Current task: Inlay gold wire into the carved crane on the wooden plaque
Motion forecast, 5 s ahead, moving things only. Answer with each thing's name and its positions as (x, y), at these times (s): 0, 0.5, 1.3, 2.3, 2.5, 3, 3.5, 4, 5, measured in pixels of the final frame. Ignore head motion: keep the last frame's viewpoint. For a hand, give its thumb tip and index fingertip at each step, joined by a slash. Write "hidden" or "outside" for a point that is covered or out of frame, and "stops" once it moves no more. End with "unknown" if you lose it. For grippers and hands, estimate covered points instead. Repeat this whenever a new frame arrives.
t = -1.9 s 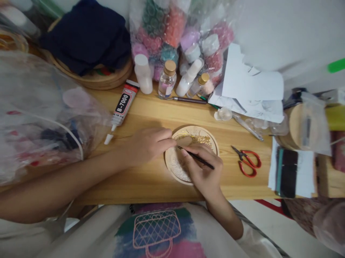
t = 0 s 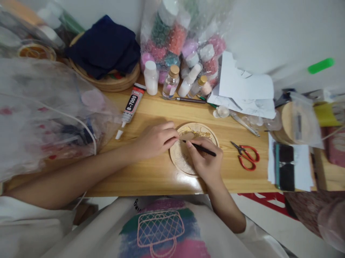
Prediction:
black tweezers: (200, 148) (199, 147) (202, 150) (206, 160) (205, 161) (204, 162) (226, 158) (240, 156) (213, 156)
thin gold wire: (180, 139) (179, 139) (182, 147) (182, 156) (185, 157) (184, 156) (183, 156) (181, 154) (181, 152)
left hand: (177, 137)/(177, 141) (178, 137)/(177, 140) (176, 151)/(180, 143) (177, 165)/(181, 158) (180, 169)/(185, 163) (183, 167)/(184, 161) (181, 166)/(184, 160) (181, 161)/(181, 159) (179, 160)/(179, 162)
right hand: (188, 143)/(187, 145) (187, 142)/(186, 145) (190, 150)/(188, 152) (194, 156)/(191, 157) (193, 157)/(192, 157) (193, 157)/(191, 157) (213, 151)/(211, 151) (227, 150)/(226, 150) (199, 153)/(197, 151)

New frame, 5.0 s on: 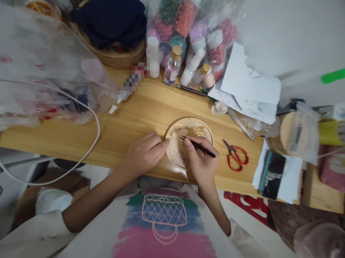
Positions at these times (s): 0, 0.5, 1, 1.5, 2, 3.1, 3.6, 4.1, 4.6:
black tweezers: (199, 146) (190, 144) (189, 143) (190, 144) (190, 145) (195, 146) (192, 145) (189, 145) (189, 145)
left hand: (166, 144)/(166, 148) (166, 144)/(166, 147) (166, 144)/(165, 148) (170, 146)/(169, 149) (171, 148)/(171, 151) stops
right hand: (186, 141)/(185, 139) (180, 141)/(178, 141) (179, 140)/(176, 141) (179, 140)/(177, 141) (178, 140)/(177, 141) (184, 141)/(181, 141) (181, 141)/(179, 141) (180, 140)/(177, 140) (180, 139)/(176, 140)

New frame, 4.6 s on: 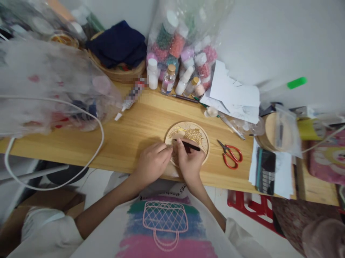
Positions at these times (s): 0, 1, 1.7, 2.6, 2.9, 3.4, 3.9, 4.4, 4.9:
black tweezers: (187, 145) (196, 146) (192, 146) (190, 145) stops
right hand: (179, 140)/(175, 142) (186, 141)/(184, 140) (181, 141)/(180, 142) (180, 141)/(177, 141) stops

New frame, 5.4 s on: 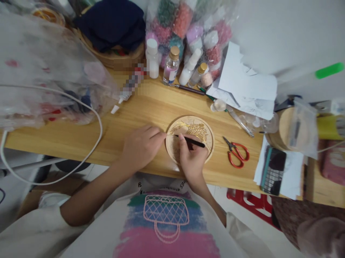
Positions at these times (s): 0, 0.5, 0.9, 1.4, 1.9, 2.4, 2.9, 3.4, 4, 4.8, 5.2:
black tweezers: (190, 140) (191, 141) (191, 141) (190, 141) (190, 142) (197, 142) (204, 142) (200, 141) (191, 141) stops
left hand: (165, 136)/(164, 140) (169, 129)/(166, 131) stops
right hand: (181, 136)/(177, 136) (181, 137)/(178, 137) (181, 137)/(178, 137) (181, 137)/(177, 136) (181, 137)/(178, 136) (187, 136)/(183, 137) (192, 135)/(190, 136) (188, 136)/(187, 136) (180, 137)/(178, 138) stops

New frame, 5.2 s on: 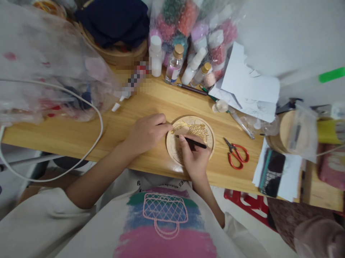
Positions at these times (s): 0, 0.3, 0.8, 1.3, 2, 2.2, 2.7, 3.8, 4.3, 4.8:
black tweezers: (192, 141) (191, 142) (190, 144) (190, 143) (191, 145) (190, 144) (188, 144) (191, 144) (191, 145) (206, 158)
thin gold wire: (173, 130) (173, 130) (171, 131) (171, 131) (171, 131) (171, 131) (170, 132) (169, 139) stops
left hand: (171, 127)/(170, 130) (170, 127)/(168, 131) (168, 131)/(166, 136) (166, 130)/(167, 135) (167, 129)/(166, 134) (167, 129)/(166, 134) (167, 129)/(166, 135) (165, 146)/(166, 146) (164, 146)/(166, 145) (167, 143)/(167, 143)
right hand: (181, 138)/(178, 137) (180, 138)/(178, 137) (180, 139)/(176, 138) (180, 138)/(176, 138) (180, 140)/(177, 140) (179, 140)/(176, 141) (178, 141)/(176, 141) (180, 138)/(176, 138) (181, 141)/(176, 139) (194, 152)/(189, 149)

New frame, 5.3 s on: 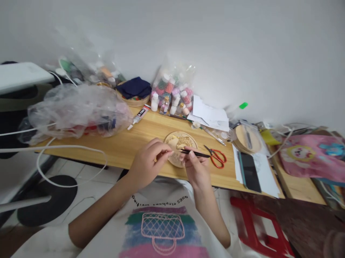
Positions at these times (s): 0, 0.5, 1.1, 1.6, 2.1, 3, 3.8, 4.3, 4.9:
black tweezers: (195, 153) (196, 160) (200, 157) (212, 139) (219, 114) (220, 107) (225, 101) (223, 99) (221, 100)
thin gold wire: (175, 151) (179, 160) (182, 154) (185, 132) (189, 115) (192, 111) (205, 115) stops
left hand: (169, 150)/(170, 156) (175, 158)/(176, 164) (177, 156)/(179, 162) (188, 135)/(183, 141) (193, 114)/(184, 124) (186, 116)/(193, 111) (209, 105)/(211, 103) (205, 106)/(211, 99) (207, 105)/(212, 99)
right hand: (187, 151)/(182, 148) (192, 162)/(189, 156) (192, 157)/(192, 153) (195, 137)/(193, 132) (202, 116)/(197, 112) (203, 114)/(203, 105) (219, 106)/(218, 101) (220, 104)/(218, 100) (221, 103)/(219, 100)

